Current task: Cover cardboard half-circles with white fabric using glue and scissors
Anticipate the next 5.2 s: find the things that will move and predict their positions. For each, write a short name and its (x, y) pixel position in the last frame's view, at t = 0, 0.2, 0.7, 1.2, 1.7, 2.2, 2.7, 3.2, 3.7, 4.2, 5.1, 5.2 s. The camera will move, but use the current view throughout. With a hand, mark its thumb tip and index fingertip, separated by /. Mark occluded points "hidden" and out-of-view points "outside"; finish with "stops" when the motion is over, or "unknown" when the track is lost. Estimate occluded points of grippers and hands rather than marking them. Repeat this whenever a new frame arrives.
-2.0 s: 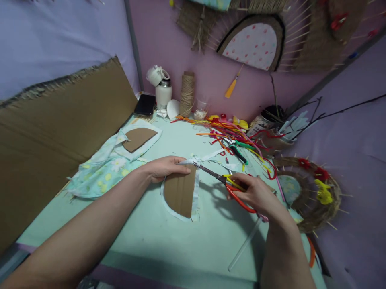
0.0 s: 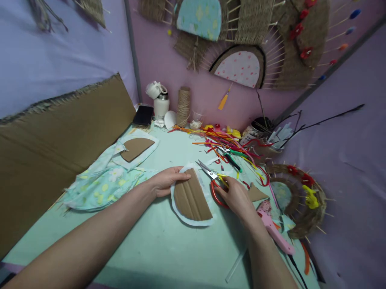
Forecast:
cardboard half-circle with white fabric backing: (191, 197) (197, 200) (202, 208) (201, 210) (202, 213) (196, 212) (192, 209) (180, 195) (179, 195) (174, 203) (170, 211) (170, 211)
red and yellow handled scissors: (215, 177) (214, 177) (218, 177) (218, 177) (218, 177) (215, 177) (216, 179) (218, 183) (218, 185) (221, 190) (221, 195) (221, 196)
left hand: (194, 177)/(196, 176) (199, 182)/(201, 179) (204, 188)/(206, 183) (205, 187)/(205, 186) (206, 186)/(204, 186) (202, 183)/(201, 184) (200, 186)/(201, 186) (188, 172)/(189, 172) (188, 173)/(190, 172) (187, 182)/(190, 179) (186, 191)/(188, 189) (186, 191)/(188, 189)
right hand: (218, 186)/(221, 182) (218, 180)/(216, 178) (207, 184)/(210, 194) (204, 188)/(209, 196) (205, 187)/(210, 196) (220, 187)/(223, 183) (221, 187)/(223, 185) (217, 194)/(225, 189) (218, 196)/(226, 192) (221, 199)/(230, 197) (223, 207)/(230, 201) (223, 207)/(231, 202)

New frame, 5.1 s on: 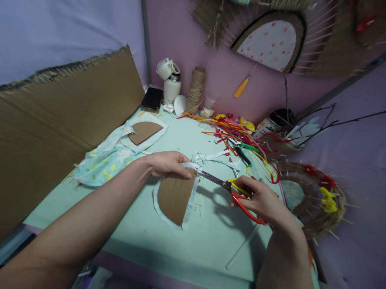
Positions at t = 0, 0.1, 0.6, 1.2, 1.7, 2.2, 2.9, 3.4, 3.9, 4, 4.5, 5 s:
cardboard half-circle with white fabric backing: (176, 197) (175, 197) (175, 197) (175, 198) (192, 172) (193, 164) (207, 150) (211, 158) (210, 161) (210, 161) (210, 163) (211, 164)
red and yellow handled scissors: (230, 187) (230, 187) (231, 189) (234, 187) (219, 171) (238, 171) stops
left hand: (193, 178)/(196, 177) (193, 179)/(195, 177) (192, 181)/(196, 180) (193, 181)/(196, 180) (192, 150)/(197, 148) (189, 143)/(192, 139) (210, 167)/(214, 162) (208, 169)/(214, 164) (213, 174)/(216, 168) (213, 175)/(216, 168) (216, 179)/(216, 174) (216, 190)/(216, 177)
right hand: (230, 198)/(237, 194) (229, 199)/(239, 195) (230, 201)/(242, 199) (232, 197)/(243, 196) (219, 178)/(220, 176) (232, 166)/(224, 168) (220, 171)/(215, 168) (227, 166)/(219, 166) (222, 170)/(219, 172) (221, 171)/(219, 173) (214, 173)/(219, 177) (211, 174)/(217, 179)

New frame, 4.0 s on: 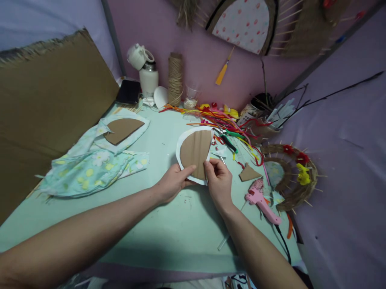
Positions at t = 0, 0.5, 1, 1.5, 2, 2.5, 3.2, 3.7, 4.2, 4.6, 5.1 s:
cardboard half-circle with white fabric backing: (195, 153) (195, 155) (196, 157) (197, 154) (196, 156) (195, 156) (168, 129) (161, 124) (170, 131) stops
red and yellow handled scissors: (220, 159) (220, 159) (220, 159) (220, 159) hidden hidden (203, 166) (199, 176) (195, 184) stops
left hand: (198, 167)/(202, 160) (201, 170)/(203, 165) (202, 181)/(203, 168) (200, 179)/(199, 165) (197, 168)/(198, 159) (196, 166)/(198, 160) (170, 136)/(169, 131) (160, 132)/(161, 127) (166, 140)/(168, 133) stops
right hand: (207, 161)/(206, 164) (200, 165)/(206, 168) (197, 166)/(204, 170) (209, 159)/(206, 165) (202, 162)/(204, 164) (204, 161)/(204, 164) (210, 173)/(214, 174) (203, 188)/(205, 183) (201, 191)/(202, 189) stops

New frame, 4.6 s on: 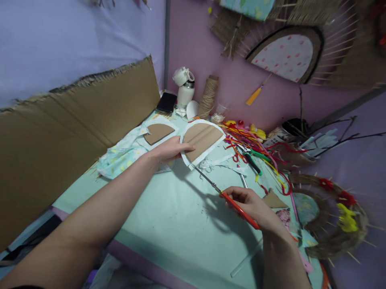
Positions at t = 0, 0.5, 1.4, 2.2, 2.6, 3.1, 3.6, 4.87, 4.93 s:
red and yellow handled scissors: (222, 193) (222, 193) (222, 193) (227, 189) (224, 188) (223, 188) (222, 189) (231, 186) (231, 181)
right hand: (221, 202)/(221, 201) (222, 202)/(221, 201) (221, 202)/(223, 203) (225, 204)/(228, 199) (223, 197)/(225, 196) (222, 197)/(224, 198) (222, 198)/(224, 200) (226, 193)/(231, 195) (228, 187)/(233, 190)

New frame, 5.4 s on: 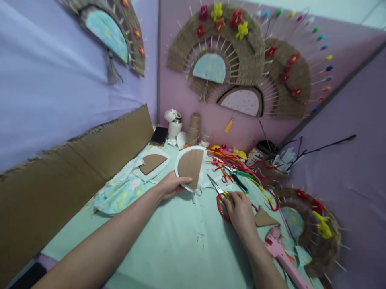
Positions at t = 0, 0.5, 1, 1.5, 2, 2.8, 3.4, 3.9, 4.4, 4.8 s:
cardboard half-circle with white fabric backing: (191, 168) (208, 189) (204, 190) (204, 191) (202, 191) (205, 192) (201, 191) (204, 190) (208, 198) (207, 196)
red and yellow handled scissors: (222, 194) (227, 198) (234, 203) stops
left hand: (194, 181)/(194, 174) (212, 205)/(214, 193) (210, 202)/(209, 190) (210, 199)/(209, 189) (209, 199)/(209, 193) (210, 204)/(211, 196) (208, 194)/(206, 187) (206, 193)/(209, 186) (207, 199)/(213, 193) (210, 201)/(213, 194)
right hand: (226, 197)/(225, 195) (222, 188)/(211, 189) (217, 187)/(208, 185) (213, 192)/(207, 193) (211, 193)/(207, 198) (212, 194)/(212, 187) (214, 193)/(215, 186) (221, 191)/(222, 188) unknown

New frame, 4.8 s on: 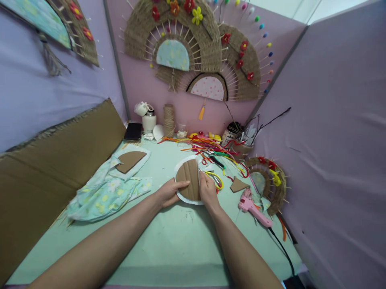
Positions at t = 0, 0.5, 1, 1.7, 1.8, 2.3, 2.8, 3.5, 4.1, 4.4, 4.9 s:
cardboard half-circle with white fabric backing: (189, 179) (187, 177) (187, 176) (188, 180) (188, 181) (189, 184) (192, 186) (195, 193) (196, 193) (195, 191) (192, 186)
pink hot glue gun: (253, 210) (253, 210) (253, 210) (250, 203) (249, 204) (261, 199) (237, 193) (229, 190) (229, 190) (227, 192) (224, 192)
left hand: (191, 182)/(194, 176) (191, 182)/(193, 176) (188, 178)/(189, 170) (189, 181)/(190, 177) (189, 181)/(190, 176) (191, 183)/(192, 178) (194, 186)/(197, 182) (197, 193)/(202, 188) (197, 193)/(202, 188) (197, 191)/(202, 184) (195, 186)/(197, 182)
right hand: (200, 171)/(195, 180) (197, 173)/(195, 183) (206, 177)/(201, 174) (250, 211)/(253, 203) (248, 209)/(253, 201) (260, 213)/(255, 201) (240, 200)/(227, 196) (230, 196)/(221, 203) (230, 198)/(222, 206) (229, 198)/(222, 208) (227, 199)/(221, 209)

